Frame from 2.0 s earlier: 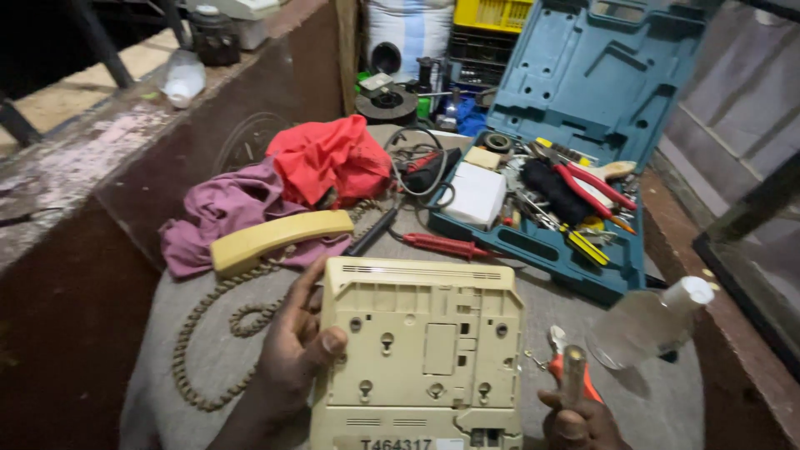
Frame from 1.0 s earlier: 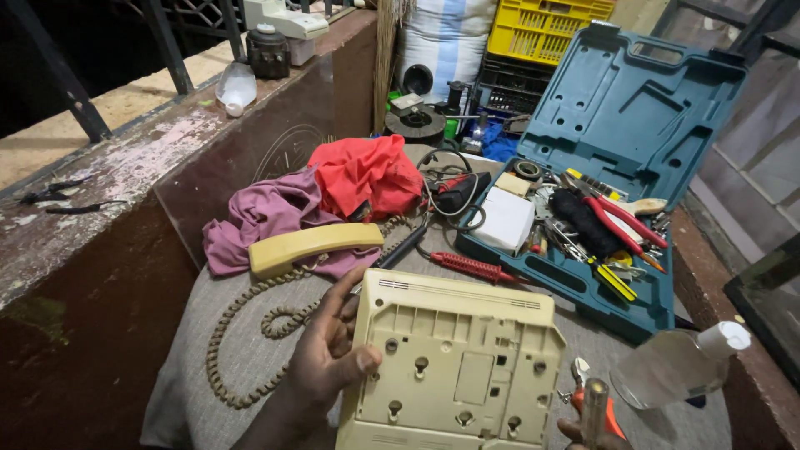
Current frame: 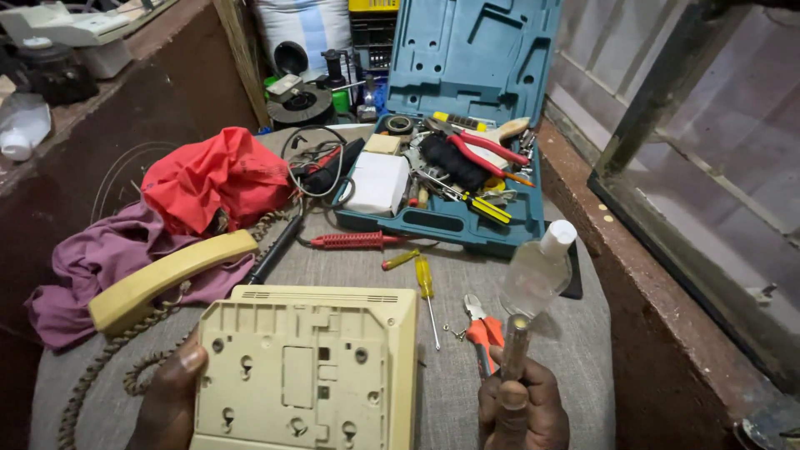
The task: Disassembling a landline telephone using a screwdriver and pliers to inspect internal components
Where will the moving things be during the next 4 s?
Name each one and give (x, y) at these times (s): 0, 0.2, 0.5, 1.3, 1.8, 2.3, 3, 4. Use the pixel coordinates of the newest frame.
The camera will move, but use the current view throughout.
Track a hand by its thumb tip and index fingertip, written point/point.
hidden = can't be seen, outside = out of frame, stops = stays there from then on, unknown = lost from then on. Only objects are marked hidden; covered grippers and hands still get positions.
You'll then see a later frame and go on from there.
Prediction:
beige telephone base: (304, 394) (300, 395) (303, 393) (316, 411) (314, 419) (315, 426) (307, 403) (310, 401)
clear-handled screwdriver: (512, 365) (512, 364) (511, 362) (455, 358) (426, 326) (438, 317) outside (555, 448)
left hand: (202, 351)/(238, 306) (192, 348)/(230, 307) (194, 352)/(240, 314) (247, 345)/(272, 304) (239, 347)/(263, 319) (237, 349)/(271, 326) (221, 338)/(232, 333) (223, 338)/(232, 345)
right hand: (511, 389)/(496, 354) (510, 388)/(491, 356) (509, 386)/(488, 356) (432, 387)/(433, 349) (407, 347)/(401, 367) (433, 343)/(410, 358) outside (529, 428)/(512, 439)

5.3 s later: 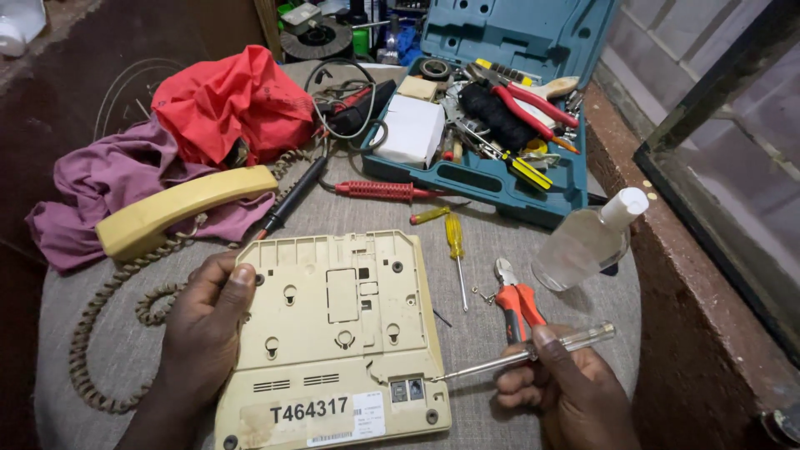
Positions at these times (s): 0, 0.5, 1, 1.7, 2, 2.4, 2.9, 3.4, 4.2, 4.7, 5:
beige telephone base: (332, 340) (336, 340) (354, 322) (380, 283) (385, 310) (368, 318) stops
clear-handled screwdriver: (538, 351) (607, 373) (545, 351) (558, 307) (539, 323) (509, 316) (506, 312) stops
scrap of tape and paper label: hidden hidden hidden hidden hidden hidden (349, 391) (338, 366) (322, 355) (329, 370) (352, 379)
left hand: (245, 272)/(256, 279) (226, 314)/(234, 282) outside/(220, 389) (308, 387)/(277, 346) unknown
right hand: (543, 332)/(512, 351) (599, 360)/(573, 364) (511, 356)/(474, 349) (520, 296)/(516, 280) (500, 337)/(499, 305) (490, 333)/(481, 310) stops

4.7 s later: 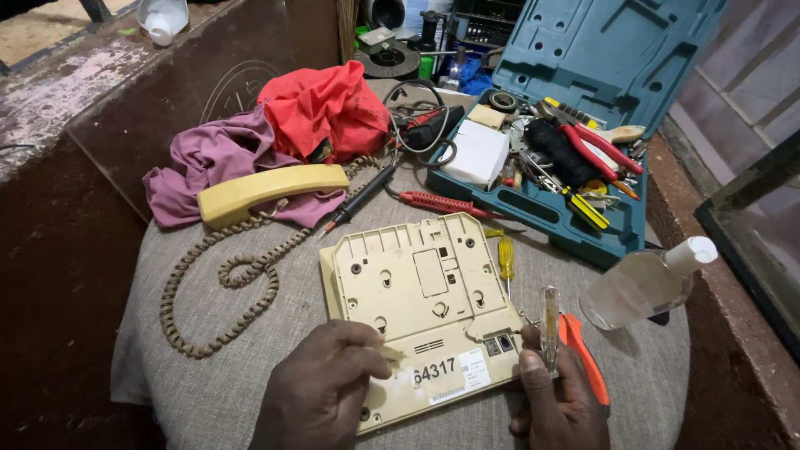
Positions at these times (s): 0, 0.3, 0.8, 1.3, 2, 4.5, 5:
beige telephone base: (421, 319) (420, 318) (422, 318) (423, 318) (421, 320) (422, 319) (408, 342)
clear-handled screwdriver: (550, 337) (549, 337) (551, 340) (550, 340) (544, 337) (555, 304) (549, 303)
scrap of tape and paper label: (390, 355) (408, 368) (402, 339) (397, 312) (301, 331) hidden hidden
left hand: (364, 370)/(387, 370) (394, 378)/(399, 361) (427, 400)/(424, 390) (386, 328)/(404, 311) (296, 329)/(318, 304) (323, 358)/(309, 262) (284, 388)/(312, 352)
right hand: (531, 355)/(524, 330) (531, 355)/(525, 330) (531, 355)/(524, 331) (532, 357)/(526, 332) (526, 355)/(518, 333) (546, 320)/(532, 320) (539, 317)/(516, 318)

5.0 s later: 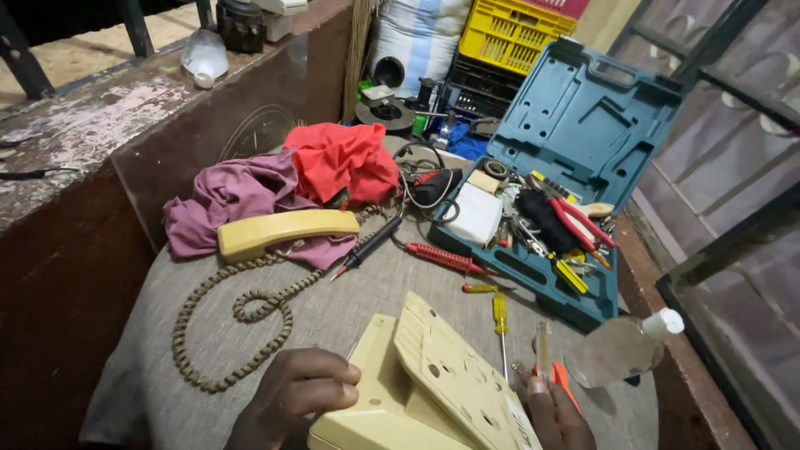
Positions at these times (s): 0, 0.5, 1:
beige telephone base: (425, 394) (413, 402) (394, 406)
clear-handled screwdriver: (544, 363) (528, 357) (511, 377)
left hand: (339, 435)/(354, 401) outside/(320, 394) outside/(300, 406)
right hand: (536, 376)/(513, 374) (518, 374)/(512, 409) (504, 401)/(492, 394)

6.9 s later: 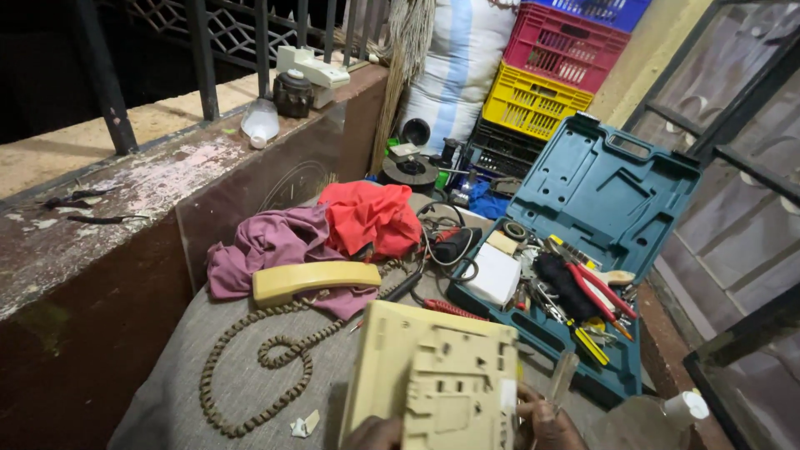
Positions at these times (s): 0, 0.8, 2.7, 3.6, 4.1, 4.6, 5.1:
beige telephone base: (435, 387) (422, 415) (423, 400) stops
clear-handled screwdriver: (559, 387) outside outside outside outside outside outside
right hand: (542, 401)/(518, 408) outside/(527, 435) outside outside/(446, 446) outside outside/(495, 441) outside/(476, 415)

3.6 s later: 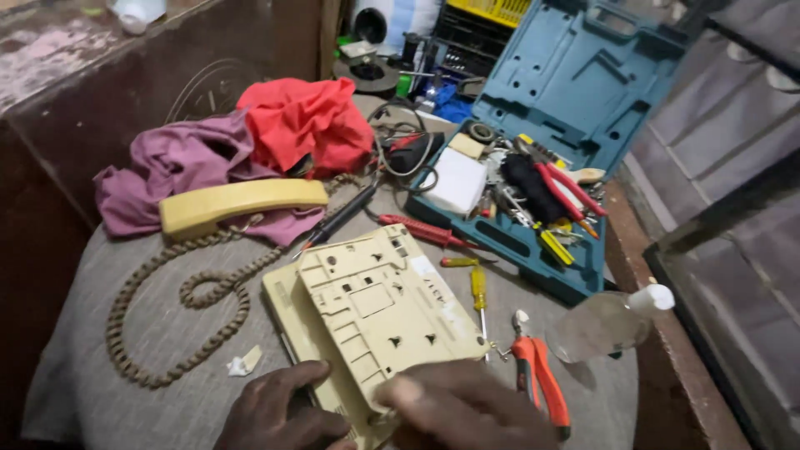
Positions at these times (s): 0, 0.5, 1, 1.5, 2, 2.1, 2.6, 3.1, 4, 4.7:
clear-handled screwdriver: (385, 427) (403, 426) (423, 425) (412, 405) (414, 412) (415, 414) (417, 422) (413, 423) (412, 426) (420, 418)
left hand: (349, 437)/(343, 427) (345, 434)/(369, 365) (421, 448)/(442, 370) (408, 420)/(399, 403) (405, 415)/(416, 410) (394, 411)/(391, 405) (413, 436)/(431, 400) outside/(411, 430) outside/(423, 393) (406, 440)/(439, 376)
right hand: (420, 424)/(390, 378) (401, 441)/(398, 397) (424, 426)/(435, 376) (397, 416)/(412, 351) outside/(390, 390) (388, 438)/(382, 392) (437, 431)/(403, 378) (437, 428)/(425, 356) (414, 383)/(476, 418) (458, 418)/(442, 342)

